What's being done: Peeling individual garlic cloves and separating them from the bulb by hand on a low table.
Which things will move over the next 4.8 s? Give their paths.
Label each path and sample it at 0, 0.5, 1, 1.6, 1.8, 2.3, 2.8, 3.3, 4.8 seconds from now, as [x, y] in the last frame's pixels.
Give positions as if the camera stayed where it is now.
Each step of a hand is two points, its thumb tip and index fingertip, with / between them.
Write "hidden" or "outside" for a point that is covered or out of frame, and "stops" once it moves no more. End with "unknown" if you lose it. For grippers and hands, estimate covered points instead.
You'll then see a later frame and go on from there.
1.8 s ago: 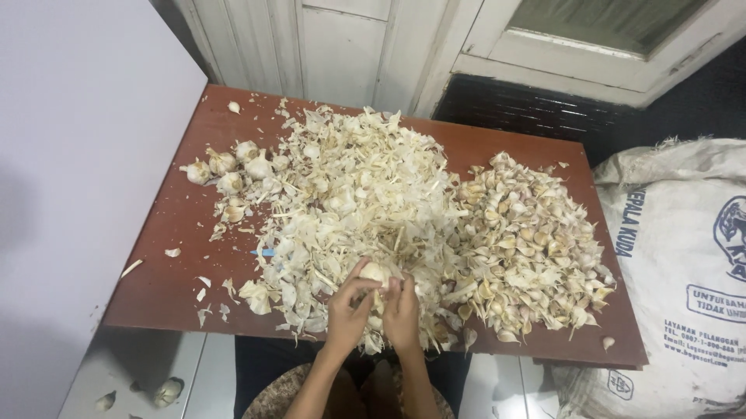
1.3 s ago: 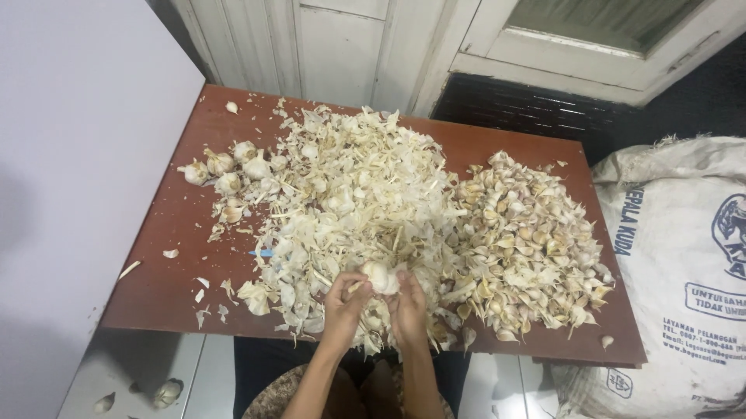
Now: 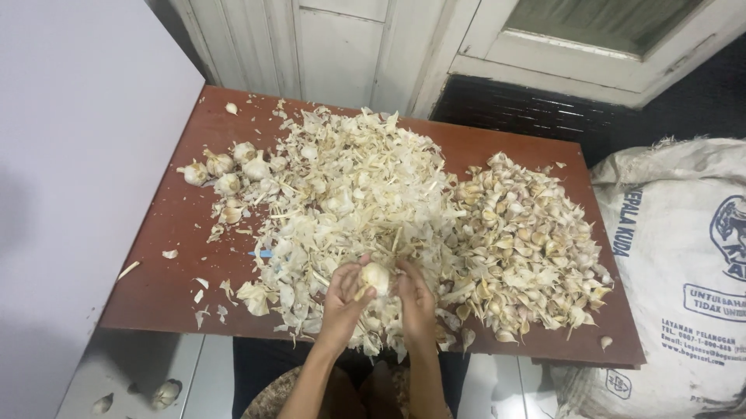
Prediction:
left hand: [375, 292]/[364, 266] [379, 296]/[376, 263] [377, 305]/[379, 270] [375, 290]/[383, 279] [369, 287]/[373, 279] [363, 282]/[364, 276] [367, 287]/[369, 262] [367, 286]/[365, 263] [377, 302]/[370, 281]
right hand: [401, 279]/[398, 261] [381, 287]/[391, 267] [393, 283]/[394, 272] [399, 281]/[396, 274] [407, 280]/[399, 275] [401, 275]/[398, 263] [373, 295]/[378, 273] [375, 296]/[377, 288] [391, 290]/[394, 277]

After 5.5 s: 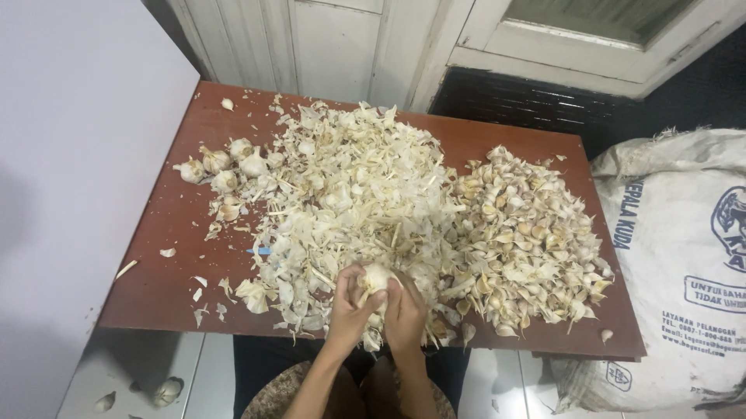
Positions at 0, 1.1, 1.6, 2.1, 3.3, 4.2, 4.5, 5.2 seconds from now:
left hand: [386, 295]/[369, 271] [373, 290]/[380, 271] [384, 294]/[366, 264] [378, 291]/[368, 259] [381, 307]/[375, 275] [381, 292]/[380, 264] [366, 283]/[381, 271] [363, 280]/[373, 271]
right hand: [390, 284]/[389, 273] [415, 280]/[404, 275] [399, 280]/[401, 258] [384, 288]/[389, 275] [396, 285]/[394, 284] [404, 283]/[397, 282] [412, 277]/[402, 275] [407, 277]/[397, 289]

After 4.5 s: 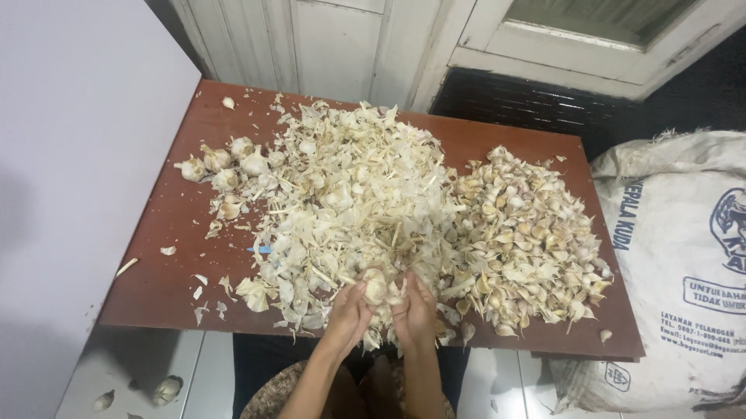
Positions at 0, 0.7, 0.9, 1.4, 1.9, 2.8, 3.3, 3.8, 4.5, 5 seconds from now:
left hand: [366, 282]/[380, 270] [362, 278]/[372, 270] [378, 288]/[382, 266] [377, 293]/[371, 264] [381, 298]/[375, 269] [378, 307]/[379, 267] [376, 292]/[380, 268] [352, 281]/[364, 272] [350, 277]/[359, 257] [353, 280]/[364, 263]
right hand: [411, 276]/[402, 273] [406, 275]/[397, 287] [412, 272]/[402, 289] [385, 290]/[389, 271] [393, 286]/[395, 280] [400, 280]/[395, 277] [399, 281]/[387, 284] [410, 277]/[400, 267] [401, 279]/[393, 273] [374, 285]/[376, 266]

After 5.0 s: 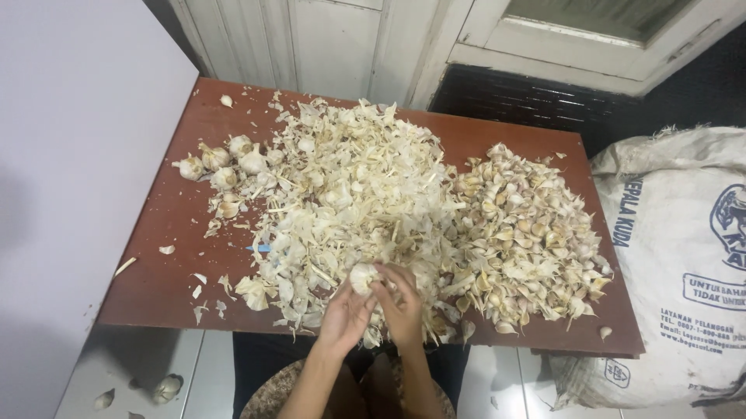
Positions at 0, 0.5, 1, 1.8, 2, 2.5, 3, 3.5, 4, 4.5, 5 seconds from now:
white garlic bulb: [364, 278] [354, 276] [364, 281] [368, 288] [372, 290] [368, 286] [374, 293] [377, 294] [383, 296] [389, 278] [376, 277]
left hand: [353, 279]/[364, 262] [347, 273]/[357, 260] [371, 281]/[364, 254] [370, 278]/[381, 275] [371, 277]/[385, 279] [371, 278]/[377, 269] [369, 277]/[381, 276] [381, 281]/[390, 284] [392, 294]/[394, 292] [398, 303]/[397, 272] [380, 290]/[374, 260]
right hand: [373, 285]/[375, 265] [388, 282]/[383, 272] [383, 282]/[375, 273] [387, 287]/[379, 292] [404, 282]/[384, 286] [374, 292]/[378, 294] [388, 295]/[385, 314] [392, 293]/[387, 307] [406, 302]/[402, 317] [408, 289]/[396, 296] [391, 296]/[383, 297]

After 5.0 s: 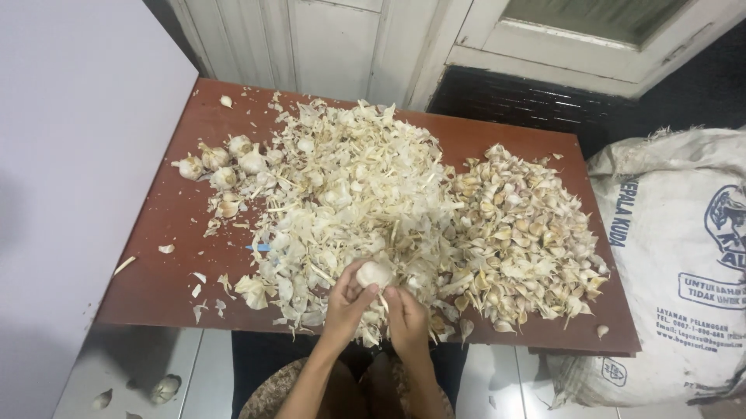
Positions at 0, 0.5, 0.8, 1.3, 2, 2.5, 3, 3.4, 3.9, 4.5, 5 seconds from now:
white garlic bulb: [374, 276] [372, 294] [376, 297] [372, 296] [362, 273] [364, 278] [367, 283] [362, 278] [360, 277] [365, 276] [371, 279]
left hand: [379, 289]/[372, 259] [374, 284]/[377, 277] [383, 281]/[385, 304] [351, 270]/[374, 287] [354, 275]/[359, 255] [370, 272]/[372, 267] [355, 265]/[381, 286] [363, 275]/[373, 266] [363, 274]/[362, 259] [367, 281]/[372, 263] [367, 277]/[369, 266]
right hand: [389, 294]/[381, 296] [387, 294]/[383, 306] [382, 297]/[390, 315] [402, 312]/[401, 318] [390, 275]/[388, 267] [371, 291]/[375, 273] [385, 288]/[371, 299] [396, 274]/[384, 265] [408, 256]/[402, 241] [373, 279]/[376, 263] [387, 275]/[385, 264]

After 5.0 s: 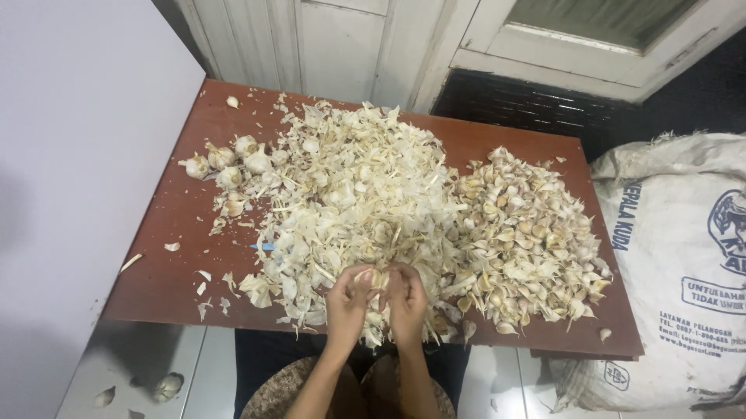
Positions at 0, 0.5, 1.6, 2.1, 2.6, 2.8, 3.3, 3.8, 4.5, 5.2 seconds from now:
left hand: [372, 278]/[374, 267] [375, 282]/[373, 261] [376, 282]/[375, 269] [375, 283]/[380, 270] [373, 285]/[379, 274] [377, 285]/[378, 273] [372, 287]/[379, 277] [367, 286]/[374, 276] [368, 283]/[360, 257] [384, 292]/[383, 275]
right hand: [392, 276]/[391, 265] [388, 278]/[388, 259] [390, 281]/[388, 265] [381, 284]/[381, 271] [383, 283]/[379, 276] [372, 293]/[385, 267] [389, 290]/[382, 276] [406, 283]/[398, 281] [406, 281]/[408, 270] [395, 285]/[391, 283]

